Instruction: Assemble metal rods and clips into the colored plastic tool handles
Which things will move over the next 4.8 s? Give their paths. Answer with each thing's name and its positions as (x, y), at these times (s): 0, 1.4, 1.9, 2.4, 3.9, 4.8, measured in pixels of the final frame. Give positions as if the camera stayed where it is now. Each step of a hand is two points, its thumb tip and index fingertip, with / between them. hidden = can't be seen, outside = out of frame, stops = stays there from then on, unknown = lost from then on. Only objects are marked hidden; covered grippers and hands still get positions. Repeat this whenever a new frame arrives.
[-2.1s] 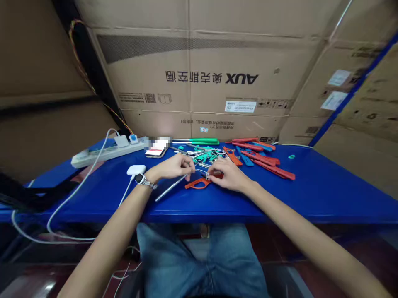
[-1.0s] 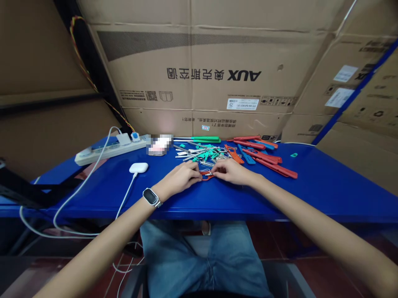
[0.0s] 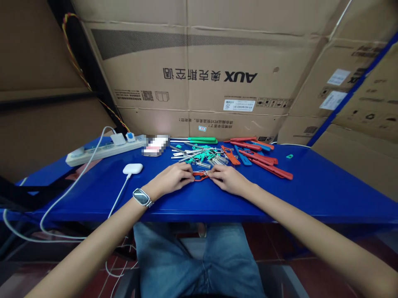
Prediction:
left hand: (194, 179)/(195, 183) (205, 182)/(204, 178) (201, 178)/(201, 178) (207, 176)/(205, 175) (204, 179)/(205, 176) (204, 173)/(207, 174)

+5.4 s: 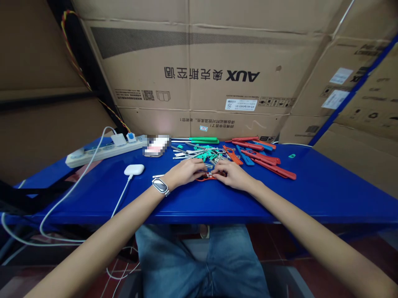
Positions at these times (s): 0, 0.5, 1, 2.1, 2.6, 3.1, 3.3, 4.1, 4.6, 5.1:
left hand: (205, 173)/(206, 175) (204, 174)/(205, 175) (196, 176)/(199, 176) (200, 172)/(201, 174) (200, 171)/(200, 175) (197, 172)/(199, 176) (197, 171)/(198, 175) (198, 171)/(197, 175) (198, 172)/(196, 176) (196, 177)/(200, 174)
right hand: (213, 175)/(212, 177) (212, 174)/(212, 177) (205, 175)/(204, 175) (209, 172)/(208, 174) (209, 172)/(208, 174) (212, 172)/(209, 175) (213, 173)/(209, 175) (212, 172)/(211, 175) (211, 172)/(211, 175) (213, 179)/(211, 178)

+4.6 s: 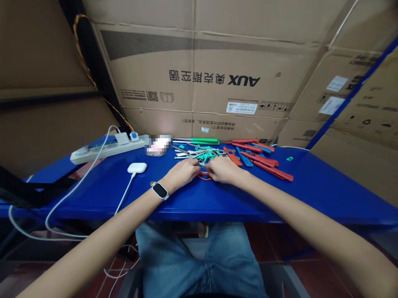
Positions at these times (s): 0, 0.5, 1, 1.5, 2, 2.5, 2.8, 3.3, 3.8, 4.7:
orange plastic handle with trigger guard: (208, 175) (208, 175) (207, 176) (207, 176) (208, 176) (211, 177) (212, 176) (211, 176) (213, 178) (216, 177)
right hand: (212, 172)/(211, 175) (213, 179)/(211, 178) (210, 184)/(206, 175) (211, 183)/(207, 175) (212, 182)/(208, 175) (215, 182)/(207, 175) (215, 183)/(209, 172) (214, 180)/(209, 177) (216, 174)/(213, 176) (215, 174)/(212, 176)

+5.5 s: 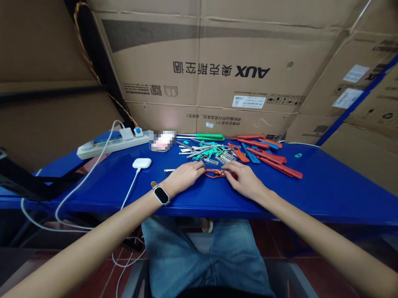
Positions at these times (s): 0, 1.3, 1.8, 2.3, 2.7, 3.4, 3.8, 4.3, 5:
orange plastic handle with trigger guard: (220, 173) (212, 172) (212, 172) (211, 171) (214, 171) (221, 171) stops
silver metal tube: (177, 171) (175, 171) (177, 168) (174, 168) (181, 168) (195, 165) stops
left hand: (201, 173)/(204, 173) (199, 171)/(205, 167) (198, 171)/(202, 171) (197, 170)/(201, 173) (200, 169)/(204, 170) (201, 151)/(205, 153) (200, 150)/(206, 152) (216, 157)/(218, 150) (215, 160)/(212, 160)
right hand: (225, 172)/(218, 170) (211, 168)/(208, 171) (211, 169)/(209, 171) (211, 169)/(210, 172) (213, 167)/(212, 169) (214, 155)/(210, 152) (212, 152)/(210, 150) (216, 154)/(217, 152) (229, 179)/(222, 173)

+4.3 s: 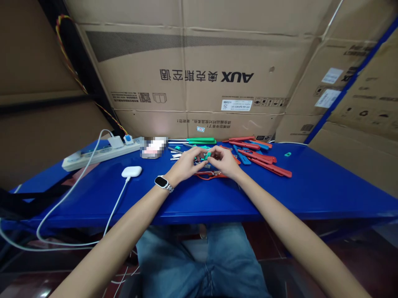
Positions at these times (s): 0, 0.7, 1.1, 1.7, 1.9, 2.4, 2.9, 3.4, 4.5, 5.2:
small green plastic clip: (207, 156) (204, 160) (201, 160) (201, 155) (202, 153) (202, 158) (205, 162) (206, 172) (209, 173) (210, 174)
left hand: (207, 161)/(208, 154) (206, 165)/(203, 164) (201, 167)/(201, 164) (204, 160)/(202, 156) (203, 156)/(200, 155) (202, 157)/(203, 156) (201, 161)/(203, 161) (203, 170)/(204, 171) (204, 173)/(204, 175) (209, 180)/(205, 181)
right hand: (207, 158)/(208, 157) (221, 182)/(214, 176) (220, 180)/(214, 178) (203, 151)/(201, 151) (202, 158)/(199, 152) (202, 155)/(203, 159) (206, 158)/(208, 166) (217, 171)/(219, 170) (207, 173)/(210, 172) (210, 174)/(209, 175)

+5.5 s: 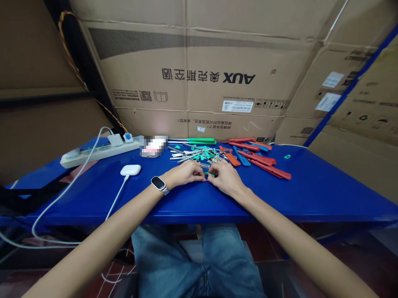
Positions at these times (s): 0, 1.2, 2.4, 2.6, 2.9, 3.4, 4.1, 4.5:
left hand: (207, 180)/(205, 181) (206, 180)/(206, 180) (208, 176)/(205, 172) (206, 178)/(206, 178) (202, 176)/(203, 177) (205, 173)/(207, 173) (204, 172)/(203, 174) (208, 166)/(207, 169)

